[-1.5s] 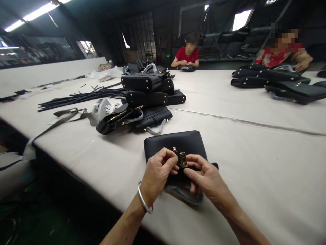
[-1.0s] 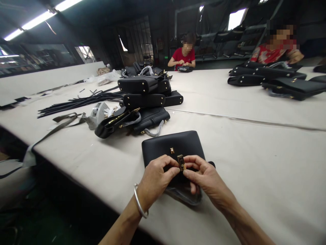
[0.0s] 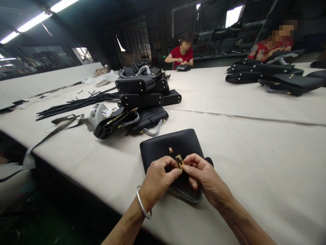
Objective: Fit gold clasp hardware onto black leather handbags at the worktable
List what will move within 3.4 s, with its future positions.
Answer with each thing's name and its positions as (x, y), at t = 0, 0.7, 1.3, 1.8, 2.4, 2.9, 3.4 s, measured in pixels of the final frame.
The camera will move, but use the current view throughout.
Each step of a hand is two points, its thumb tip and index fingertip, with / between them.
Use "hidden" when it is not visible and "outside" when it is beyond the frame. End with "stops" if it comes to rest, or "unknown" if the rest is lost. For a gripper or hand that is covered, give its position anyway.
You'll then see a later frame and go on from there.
left hand: (181, 169)/(179, 172) (178, 161)/(177, 173) (179, 163)/(178, 173) (182, 170)/(178, 176) stops
right hand: (183, 164)/(186, 165) (184, 167)/(182, 164) (181, 168)/(188, 167) (182, 160)/(186, 167) (186, 168)/(185, 166) (189, 168)/(188, 167) (188, 171)/(189, 171)

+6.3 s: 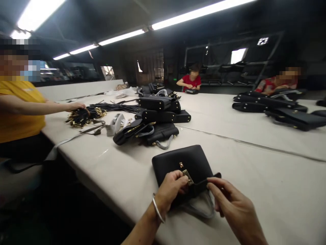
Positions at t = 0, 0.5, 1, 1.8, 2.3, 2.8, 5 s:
left hand: (190, 177)/(187, 183) (197, 177)/(191, 183) (200, 180)/(196, 188) (199, 178)/(196, 186) stops
right hand: (209, 185)/(209, 181) (203, 185)/(197, 185) (202, 189)/(198, 188) (201, 185)/(199, 185) (202, 179)/(199, 184) (200, 185)/(196, 184) unknown

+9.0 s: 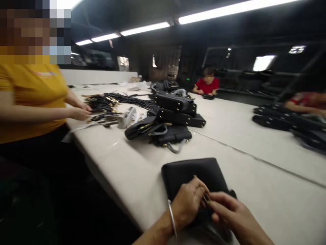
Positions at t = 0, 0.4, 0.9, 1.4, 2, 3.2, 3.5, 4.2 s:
black leather handbag with gold clasp: (196, 187) (200, 188) (201, 190) (202, 191) (202, 187) (206, 201) (208, 204) (212, 208)
left hand: (207, 188)/(211, 197) (210, 191)/(213, 199) (220, 220)/(220, 218) (220, 218)/(213, 225) (219, 205)/(215, 218) (235, 233)/outside outside outside
right hand: (210, 203)/(208, 202) (219, 213)/(212, 203) (228, 212)/(220, 201) (228, 208)/(218, 195) (228, 201)/(220, 190) outside outside outside

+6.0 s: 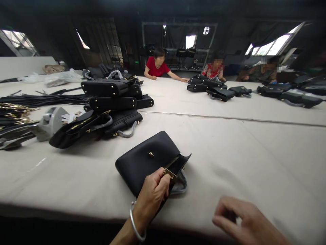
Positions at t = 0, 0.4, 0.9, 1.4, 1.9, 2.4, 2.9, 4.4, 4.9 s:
black leather handbag with gold clasp: (152, 163) (146, 168) (149, 168) (147, 174) (159, 177) (158, 179) (156, 172) (157, 168) (161, 170)
left hand: (170, 172)/(169, 185) (135, 173)/(139, 177) (146, 159)/(148, 156) (147, 151)/(146, 155) (137, 165)/(139, 150) (134, 170)/(136, 155) (129, 169)/(127, 149) (140, 196)/(139, 181) unknown
right hand: (214, 219)/(222, 228) (159, 180)/(159, 186) (162, 184)/(159, 189) (170, 179)/(169, 184) (162, 134)/(166, 139) (182, 159)/(181, 144) (179, 158)/(180, 140) (185, 156)/(191, 139) unknown

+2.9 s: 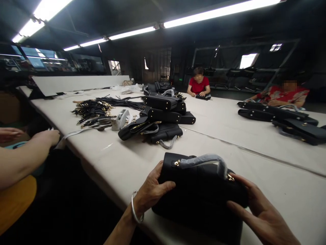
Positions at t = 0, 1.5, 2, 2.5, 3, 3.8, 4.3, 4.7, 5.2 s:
black leather handbag with gold clasp: (199, 201) (200, 198) (204, 202) (207, 206) (183, 176) (187, 181) (189, 181) (193, 184) (193, 184)
left hand: (175, 183)/(175, 163) (178, 218)/(179, 200) unknown
right hand: (229, 199)/(230, 176) (242, 203)/(250, 182) unknown

